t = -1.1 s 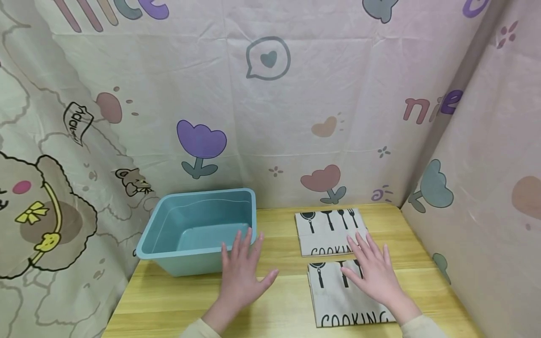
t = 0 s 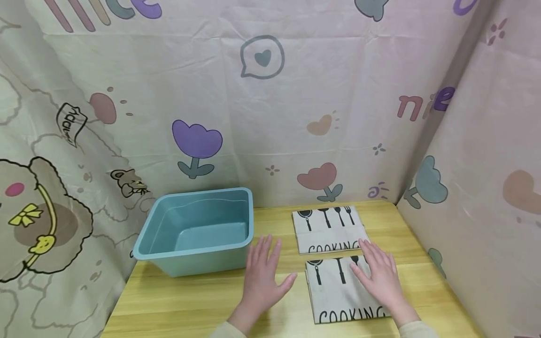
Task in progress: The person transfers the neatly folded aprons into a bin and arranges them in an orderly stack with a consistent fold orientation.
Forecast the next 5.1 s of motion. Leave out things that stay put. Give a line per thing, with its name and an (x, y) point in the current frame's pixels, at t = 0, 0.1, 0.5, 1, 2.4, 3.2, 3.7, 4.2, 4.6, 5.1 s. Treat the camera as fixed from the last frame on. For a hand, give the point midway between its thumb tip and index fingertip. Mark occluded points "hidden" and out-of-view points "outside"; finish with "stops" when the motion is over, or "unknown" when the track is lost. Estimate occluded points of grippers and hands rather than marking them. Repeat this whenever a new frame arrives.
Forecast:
right hand: (352, 256) (353, 256) (359, 258) (361, 261) (379, 263) (383, 266) (386, 270) (382, 274) (380, 280) (378, 281)

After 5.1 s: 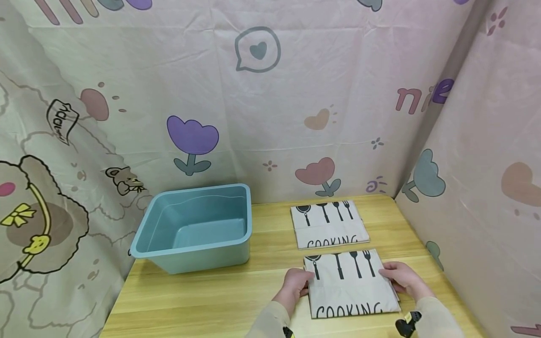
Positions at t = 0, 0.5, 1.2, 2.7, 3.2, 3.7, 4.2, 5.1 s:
folded white apron with utensil print: (348, 284) (348, 283) (349, 282) (343, 280) (342, 280) (341, 280) (340, 277) (334, 272)
left hand: (310, 279) (308, 278) (305, 278) (299, 272) (301, 271) (298, 270) (295, 266) (290, 262)
right hand: (377, 274) (377, 272) (378, 271) (373, 270) (371, 270) (370, 269) (369, 265) (364, 260)

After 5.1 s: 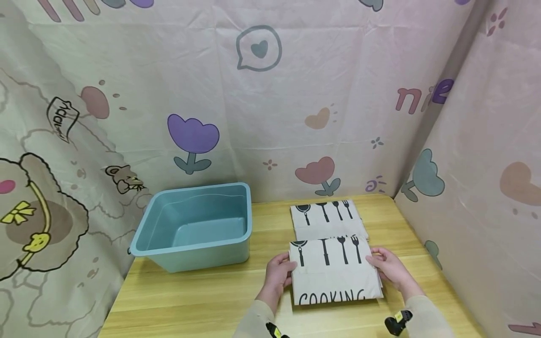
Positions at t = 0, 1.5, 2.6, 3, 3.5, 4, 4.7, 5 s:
folded white apron with utensil print: (334, 270) (323, 258) (317, 245) (311, 244) (302, 243) (292, 244) (281, 247) (276, 246)
left hand: (289, 261) (275, 247) (267, 233) (260, 230) (250, 229) (240, 230) (230, 235) (224, 234)
right hand: (364, 259) (355, 245) (352, 233) (347, 231) (340, 229) (330, 230) (319, 233) (313, 233)

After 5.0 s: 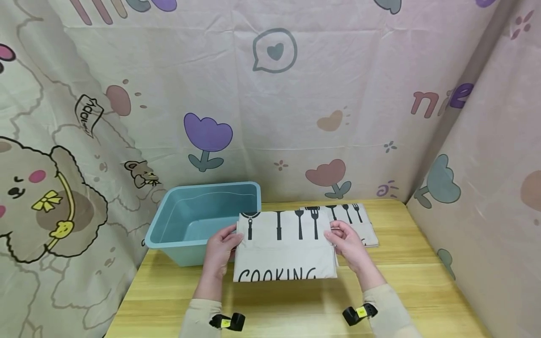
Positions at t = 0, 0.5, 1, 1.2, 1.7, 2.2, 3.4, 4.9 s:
folded white apron with utensil print: (284, 245) (273, 244) (263, 242) (260, 241) (253, 238) (245, 233) (226, 221) (208, 206)
left hand: (234, 231) (222, 230) (213, 227) (211, 226) (203, 223) (194, 219) (176, 208) (159, 193)
right hand: (322, 234) (310, 232) (301, 230) (298, 229) (290, 226) (281, 219) (262, 206) (245, 192)

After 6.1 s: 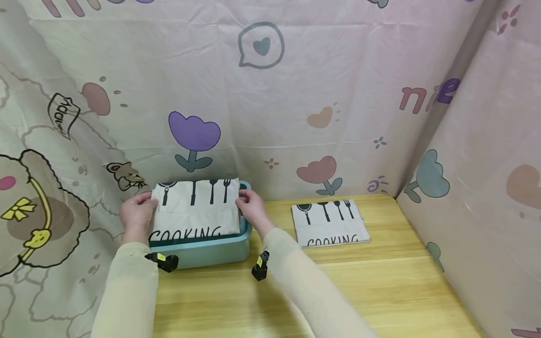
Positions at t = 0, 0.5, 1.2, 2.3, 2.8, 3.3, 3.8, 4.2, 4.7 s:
folded white apron with utensil print: (195, 208) (197, 212) (195, 215) (214, 229) stops
left hand: (146, 197) (147, 200) (147, 203) (155, 197) (164, 199) (181, 208) (201, 215) (220, 221) (243, 229)
right hand: (231, 197) (231, 200) (230, 199) (220, 198) (230, 205) (240, 212) (255, 218) (270, 225) (286, 233)

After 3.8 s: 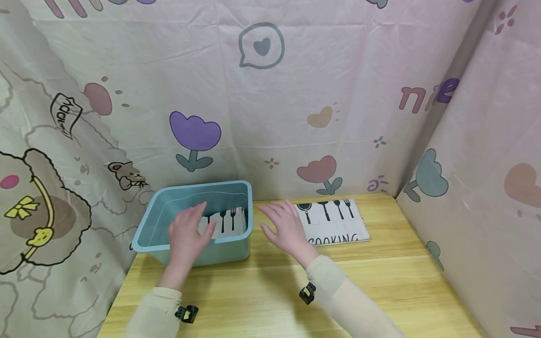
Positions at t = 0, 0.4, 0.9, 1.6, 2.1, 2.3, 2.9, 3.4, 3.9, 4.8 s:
left hand: (202, 214) (221, 219) (243, 228) (274, 244) (284, 252) (284, 254) (288, 253) (291, 250) (291, 245) (290, 239)
right hand: (255, 217) (270, 224) (286, 232) (306, 237) (317, 244) (322, 246) (338, 243) (342, 239) (348, 231) (358, 230)

